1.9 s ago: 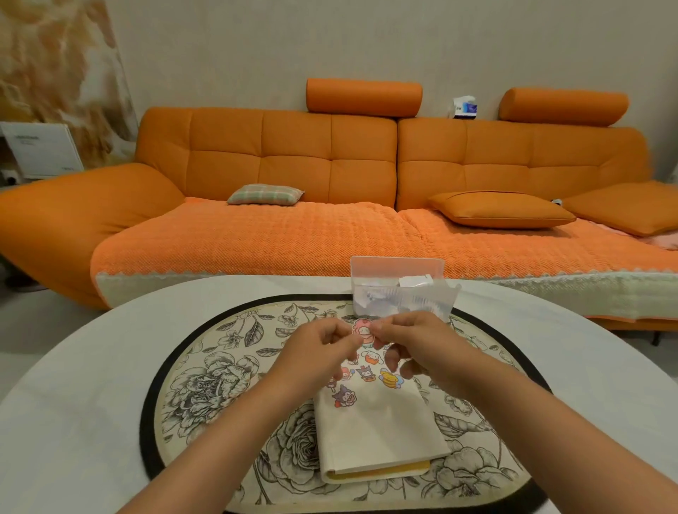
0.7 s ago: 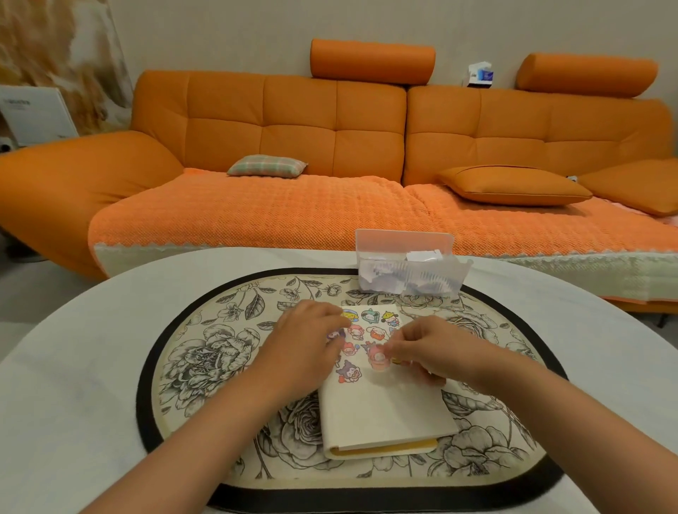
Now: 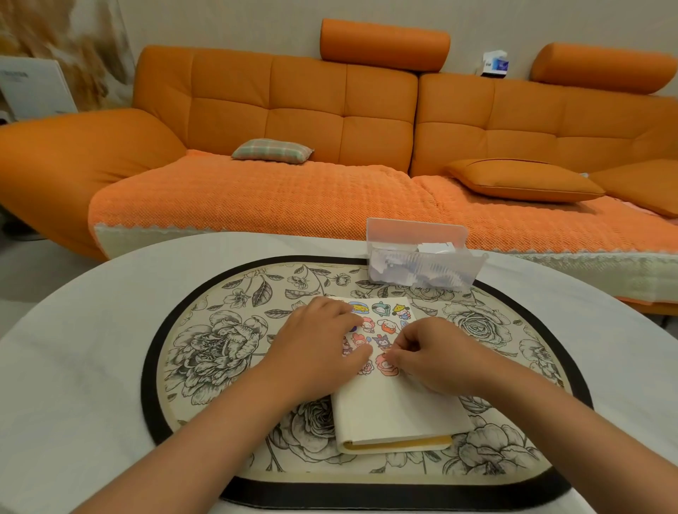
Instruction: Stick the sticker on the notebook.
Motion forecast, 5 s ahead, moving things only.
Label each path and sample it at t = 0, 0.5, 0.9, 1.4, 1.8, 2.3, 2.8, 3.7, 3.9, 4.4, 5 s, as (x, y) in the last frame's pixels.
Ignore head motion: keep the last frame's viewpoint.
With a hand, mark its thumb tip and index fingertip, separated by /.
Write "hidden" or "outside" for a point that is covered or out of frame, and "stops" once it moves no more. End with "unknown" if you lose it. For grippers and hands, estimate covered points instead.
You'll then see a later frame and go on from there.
sandwich-shaped cartoon sticker: hidden hidden hidden hidden hidden hidden hidden (291, 353) (290, 351) (323, 321) (382, 321)
left hand: (372, 338)/(369, 308) (386, 355)/(376, 312) (382, 379)/(384, 362) (392, 399)/(395, 368) (398, 393)/(392, 340) (396, 416)/(402, 366) (391, 400)/(382, 349) (285, 354)/(292, 336) (285, 353)/(292, 334) (310, 321)/(315, 310) (372, 319)/(376, 312)
right hand: (386, 349)/(400, 365) (379, 357)/(395, 332) (400, 383)/(380, 368) (406, 386)/(389, 370) (408, 390)/(397, 383) (409, 393)/(388, 364) (393, 379)/(386, 377) (290, 341)/(300, 347) (286, 356)/(289, 354) (331, 322)/(312, 312) (393, 316)/(391, 324)

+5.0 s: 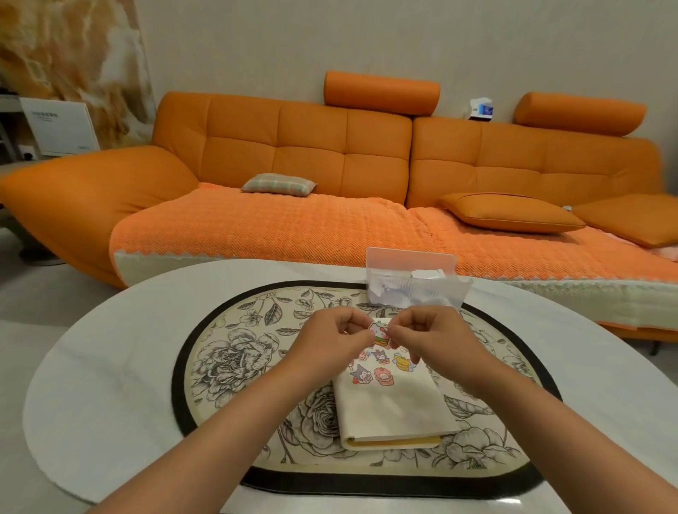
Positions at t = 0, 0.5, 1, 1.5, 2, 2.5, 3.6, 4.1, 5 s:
sandwich-shaped cartoon sticker: (380, 335) (393, 335) (383, 330) (392, 326) (390, 325) (392, 324) stops
left hand: (372, 333)/(375, 327) (389, 331)/(394, 338) (382, 327)/(385, 335) (393, 324)/(394, 331) (389, 324)/(388, 333) (391, 324)/(394, 334) (391, 321)/(395, 327) (395, 323)/(396, 330) (388, 321)/(396, 327)
right hand: (389, 330)/(388, 337) (397, 332)/(396, 337) (391, 328)/(392, 335) (397, 323)/(396, 335) (397, 321)/(396, 337) (399, 322)/(396, 340) (398, 316)/(394, 329) stops

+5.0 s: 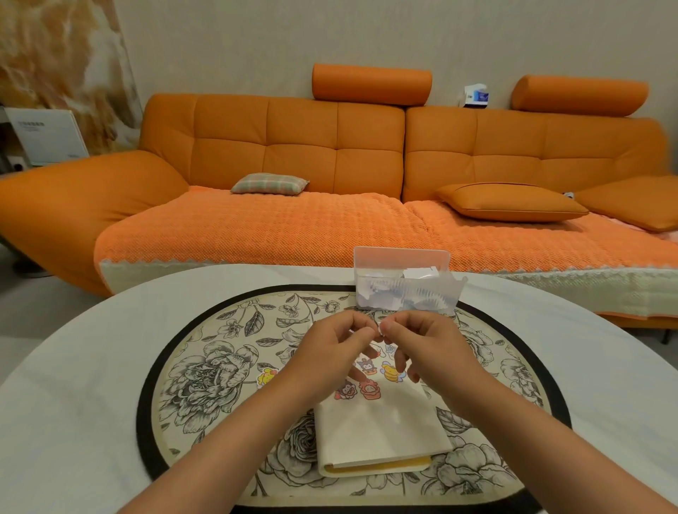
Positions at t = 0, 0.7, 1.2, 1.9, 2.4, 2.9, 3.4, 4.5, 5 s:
sandwich-shaped cartoon sticker: (379, 332) (345, 314) (338, 303) (366, 322) (379, 322) (389, 342) (399, 378) (395, 396) (397, 397)
white sticker backing paper: hidden (377, 292) (370, 279) hidden hidden hidden hidden hidden hidden
left hand: (370, 329)/(378, 335) (340, 316)/(338, 326) (332, 308)/(335, 328) (369, 322)/(371, 344) (371, 331)/(372, 337) (381, 345)/(380, 355) (366, 361)/(374, 337) (386, 398)/(396, 390) (402, 422)/(399, 399)
right hand: (382, 322)/(377, 333) (387, 285)/(384, 294) (375, 267)/(372, 260) (376, 331)/(380, 331) (385, 329)/(383, 339) (396, 335)/(403, 349) (405, 371)/(415, 390) (397, 385)/(397, 367) (417, 417)/(400, 392)

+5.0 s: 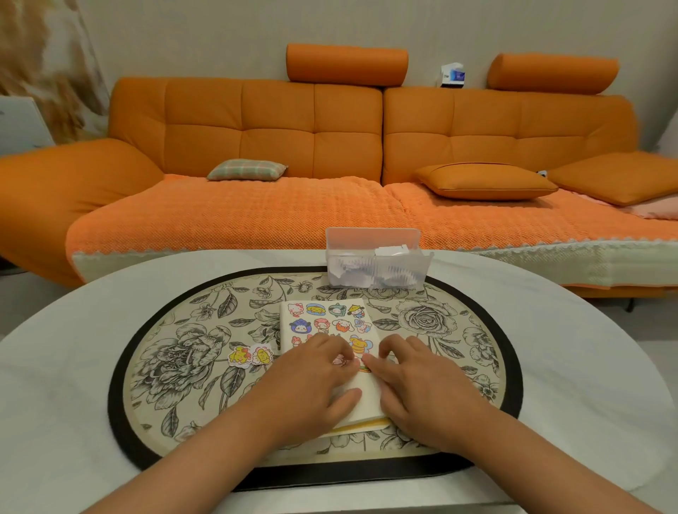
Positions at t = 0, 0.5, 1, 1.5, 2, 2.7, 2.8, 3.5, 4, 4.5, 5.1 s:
yellow cartoon sticker: (262, 356) (262, 356) (262, 356) (262, 356) (262, 356) (231, 355) (232, 354) (260, 315) (309, 308) (330, 305) (340, 311)
left hand: (362, 386)/(364, 367) (358, 380)/(362, 347) (364, 385)/(364, 341) (347, 370)/(352, 336) (237, 337)/(249, 316) (241, 354)/(245, 339) (240, 349)/(245, 336) (252, 311)/(260, 312) (296, 293)/(304, 297) (327, 302)/(327, 300) (336, 307)/(337, 313)
right hand: (377, 381)/(364, 361) (381, 386)/(369, 367) (380, 387)/(363, 349) (352, 357)/(342, 338) (258, 342)/(252, 326) (253, 351)/(258, 357) (255, 355)/(257, 358) (261, 311)/(258, 310) (320, 302)/(317, 310) (338, 299)/(336, 308) (343, 308)/(343, 316)

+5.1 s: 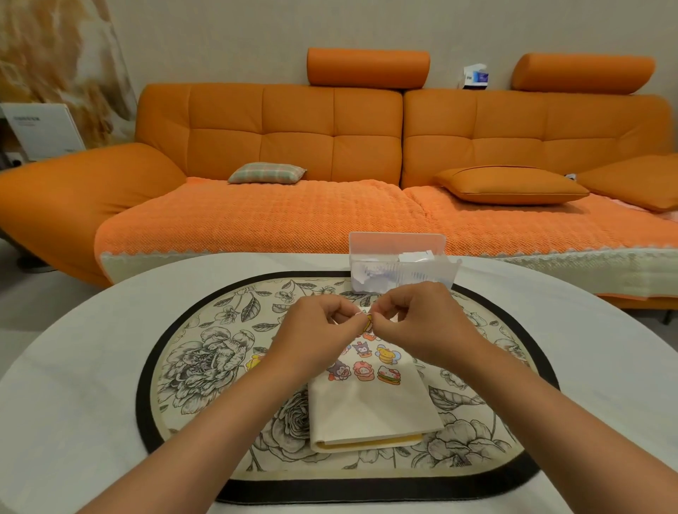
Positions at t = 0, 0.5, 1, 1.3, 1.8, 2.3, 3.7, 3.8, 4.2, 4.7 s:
yellow cartoon sticker: (369, 320) (356, 309) (360, 302) (355, 299) (354, 301) (353, 299) (353, 296) (354, 297) (354, 296) (359, 301)
left hand: (365, 315)/(366, 322) (353, 303)/(356, 313) (358, 297)/(358, 307) (350, 293)/(350, 304) (354, 297)/(356, 304) (352, 294)/(352, 301) (353, 293)/(353, 299) (354, 293)/(355, 302) (353, 293)/(353, 301) (359, 298)/(347, 292)
right hand: (372, 317)/(372, 326) (360, 307)/(361, 318) (366, 295)/(361, 310) (363, 294)/(358, 308) (363, 296)/(360, 311) (364, 294)/(358, 307) (362, 293)/(358, 306) (366, 294)/(361, 308) stops

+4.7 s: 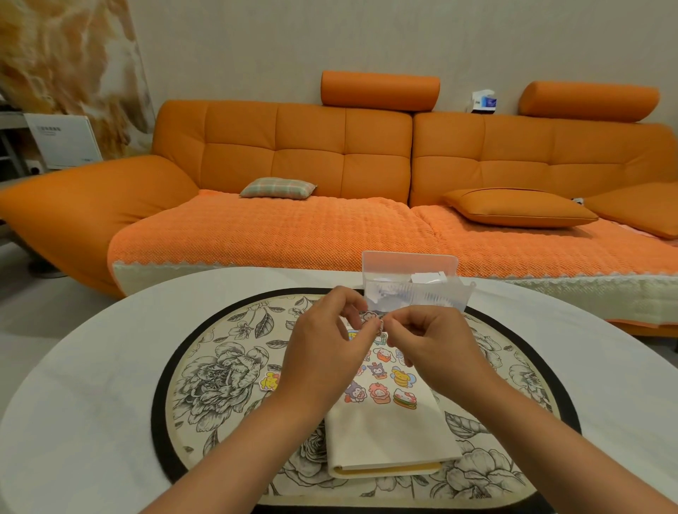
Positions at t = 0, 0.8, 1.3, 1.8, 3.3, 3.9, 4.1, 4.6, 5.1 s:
yellow cartoon sticker: (380, 323) (380, 318) (380, 321) (380, 323) (371, 335) (369, 333) (369, 331) stops
left hand: (378, 320)/(368, 314) (376, 318)/(381, 324) (375, 320)/(379, 327) (374, 320)/(379, 323) (369, 339)/(367, 340) (367, 334)/(364, 338) (367, 333)/(364, 338) (367, 331)/(365, 331) (371, 333)/(375, 333)
right hand: (386, 319)/(378, 334) (386, 314)/(378, 322) (386, 321)/(378, 327) (385, 320)/(376, 330) (378, 338)/(377, 350) (374, 334)/(370, 344) (375, 330)/(372, 344) (376, 323)/(374, 347) (376, 325)/(369, 336)

